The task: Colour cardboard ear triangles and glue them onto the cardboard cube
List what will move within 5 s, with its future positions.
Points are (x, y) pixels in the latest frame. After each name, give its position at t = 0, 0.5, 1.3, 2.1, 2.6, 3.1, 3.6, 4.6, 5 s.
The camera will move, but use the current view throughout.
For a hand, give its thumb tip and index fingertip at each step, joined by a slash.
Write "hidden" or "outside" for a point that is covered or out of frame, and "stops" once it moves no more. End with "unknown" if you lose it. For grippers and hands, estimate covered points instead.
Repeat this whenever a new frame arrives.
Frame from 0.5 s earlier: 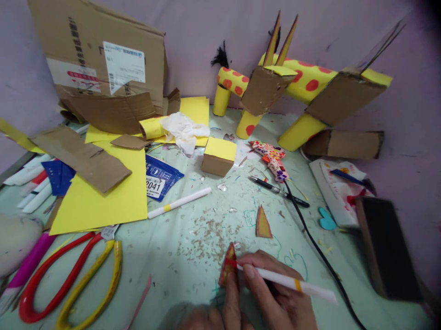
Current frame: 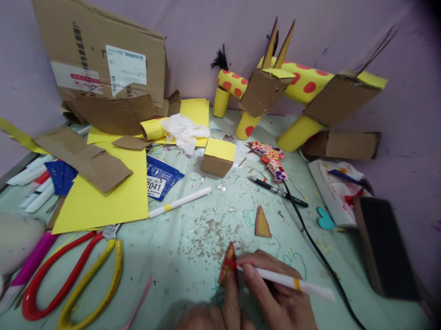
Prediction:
white marker with red tip: (283, 280) (297, 263) (315, 260) (299, 260) (285, 248) (295, 251) (286, 255) (291, 258) (291, 262)
right hand: (246, 268)/(236, 265) (263, 248)/(252, 248) (288, 253)/(267, 245) (275, 255)/(258, 254) (260, 249)/(253, 253) (266, 252)/(261, 262) (263, 255)/(258, 262) (266, 266)/(264, 278) (268, 272)/(266, 281)

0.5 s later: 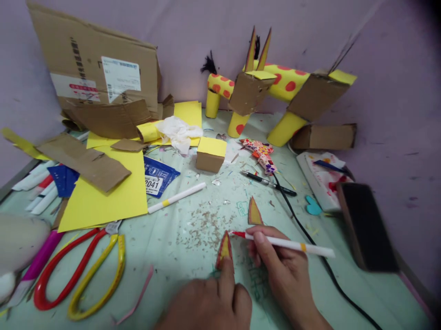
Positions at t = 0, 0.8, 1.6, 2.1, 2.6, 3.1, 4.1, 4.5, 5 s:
white marker with red tip: (284, 244) (299, 239) (286, 241) (273, 232) (282, 234) (275, 238) (280, 241) (279, 244) (277, 236)
right hand: (254, 234)/(245, 235) (275, 234)/(259, 232) (263, 237)/(250, 240) (251, 234)/(245, 239) (257, 237)/(253, 246) (254, 239)/(251, 247) (257, 249)/(256, 260) (259, 254)/(258, 263) (254, 242)/(246, 238)

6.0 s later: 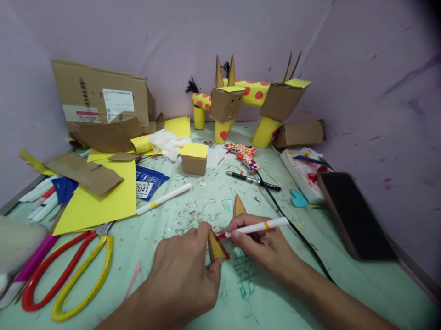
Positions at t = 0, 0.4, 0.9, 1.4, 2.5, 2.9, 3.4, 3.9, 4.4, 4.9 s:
white marker with red tip: (254, 228) (255, 230) (247, 232) (247, 233) (252, 227) (256, 236) (250, 246) (251, 251) (254, 247) (259, 254)
left hand: (214, 256)/(210, 244) (214, 256)/(211, 245) (213, 253)/(211, 243) (213, 256)/(211, 246) (211, 244)/(212, 241) (208, 231)/(211, 240) (208, 232)/(210, 237) stops
right hand: (231, 235)/(228, 240) (233, 236)/(231, 241) (222, 235)/(219, 241) (223, 239)/(222, 245) (228, 233)/(228, 239) (230, 246)/(232, 252) (226, 251)/(226, 264) (226, 256)/(227, 269) (227, 255)/(226, 266) (232, 257)/(228, 268)

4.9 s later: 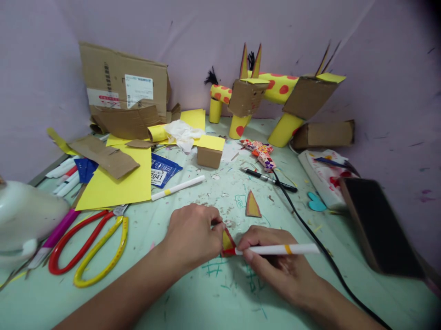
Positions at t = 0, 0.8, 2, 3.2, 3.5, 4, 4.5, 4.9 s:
white marker with red tip: (274, 250) (273, 254) (375, 203) (297, 196) (292, 196) (294, 199) stops
left hand: (221, 223)/(220, 227) (220, 224)/(221, 229) (219, 228)/(218, 227) (255, 207)/(253, 191) stops
right hand: (245, 251)/(241, 260) (244, 255)/(238, 263) (332, 186)/(327, 183) (278, 187)/(272, 194) (273, 189)/(268, 195) (275, 191)/(269, 198) (273, 193)/(270, 202) (274, 194)/(271, 202)

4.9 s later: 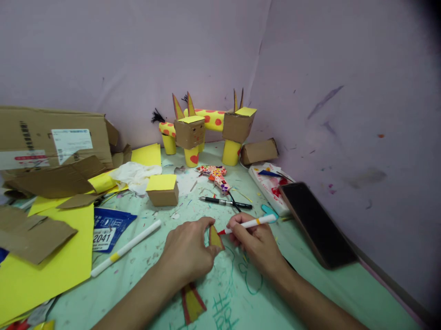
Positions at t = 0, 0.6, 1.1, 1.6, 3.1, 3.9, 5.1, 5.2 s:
white marker with red tip: (248, 225) (250, 225) (248, 227) (251, 228) (246, 227) (242, 230) (243, 234) (244, 236)
left hand: (216, 246)/(214, 222) (216, 244)/(213, 222) (216, 245)/(214, 222) (216, 245)/(213, 222) (209, 219)/(204, 216) stops
right hand: (230, 224)/(230, 233) (233, 223)/(233, 233) (233, 228)/(232, 237) (235, 230)/(234, 240) (226, 223)/(224, 232) (223, 227)/(222, 237) (224, 232)/(224, 245) (223, 235)/(224, 249)

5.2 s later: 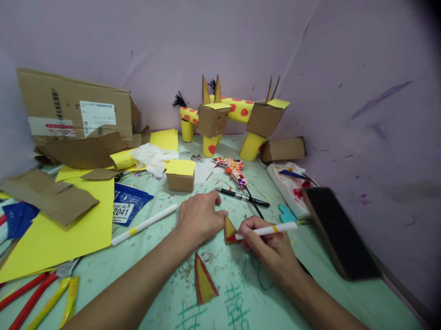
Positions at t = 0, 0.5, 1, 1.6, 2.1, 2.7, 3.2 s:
white marker with red tip: (263, 231) (266, 233) (264, 233) (266, 232) (265, 233) (303, 216) (292, 220)
left hand: (224, 211)/(218, 205) (224, 211)/(218, 205) (224, 211)/(218, 205) (224, 211)/(218, 205) (224, 211)/(218, 205) (219, 188)/(218, 199) (175, 252)/(180, 227)
right hand: (241, 227)/(239, 240) (243, 229)/(242, 243) (241, 227)/(240, 240) (245, 228)/(243, 241) (244, 229)/(243, 243) (281, 201)/(274, 190) (275, 219)/(263, 201)

